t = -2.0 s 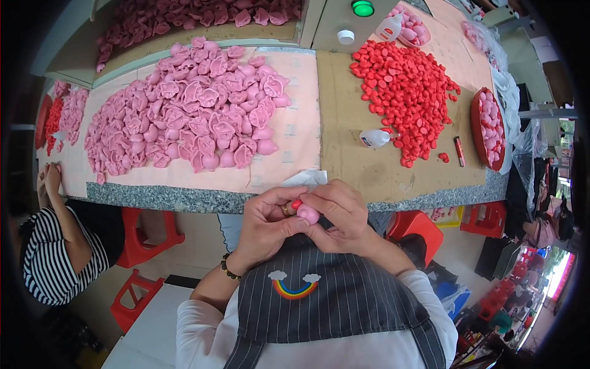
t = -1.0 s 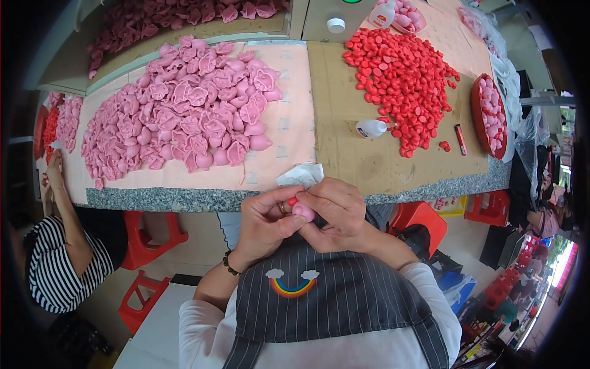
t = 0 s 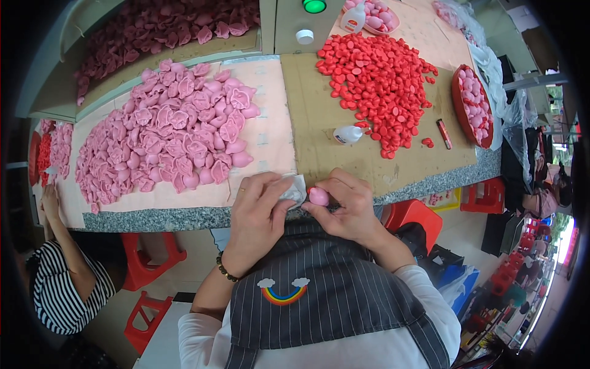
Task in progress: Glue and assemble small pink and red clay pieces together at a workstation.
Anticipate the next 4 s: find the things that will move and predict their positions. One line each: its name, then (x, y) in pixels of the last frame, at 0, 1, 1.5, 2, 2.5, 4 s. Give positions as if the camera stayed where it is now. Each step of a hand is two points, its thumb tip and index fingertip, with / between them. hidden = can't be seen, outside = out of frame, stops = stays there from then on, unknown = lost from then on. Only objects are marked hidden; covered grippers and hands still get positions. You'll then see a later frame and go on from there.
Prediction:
pink toy body with red feet: (318, 196) (300, 204) (314, 191) (311, 188) (297, 195) (254, 204)
white tissue: (295, 190) (275, 169) (277, 161) stops
left hand: (283, 197)/(282, 177) (268, 179)/(270, 169) (304, 221)/(292, 184) (308, 213)/(299, 182) (296, 212)/(290, 182) (243, 207)/(263, 193)
right hand: (310, 206)/(322, 195) (290, 213)/(297, 193) (327, 187)/(300, 188) (326, 166)/(296, 181) (295, 206)/(297, 180) (290, 145)/(288, 123)

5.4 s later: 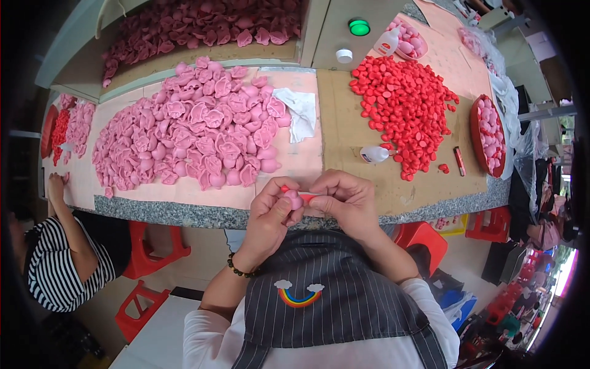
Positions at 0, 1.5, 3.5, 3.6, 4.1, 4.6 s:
flat red triangular scraper: (309, 197) (300, 187) (297, 167) (304, 176) (293, 186) (292, 176)
left hand: (288, 197)/(296, 187) (285, 185)/(296, 180) (289, 190)/(299, 184) (283, 186)/(295, 181) stops
right hand: (315, 198)/(315, 191) (307, 192)/(304, 190) (304, 170)/(302, 170) (311, 177)/(307, 177) (303, 186)/(300, 185) (304, 182)/(301, 184)

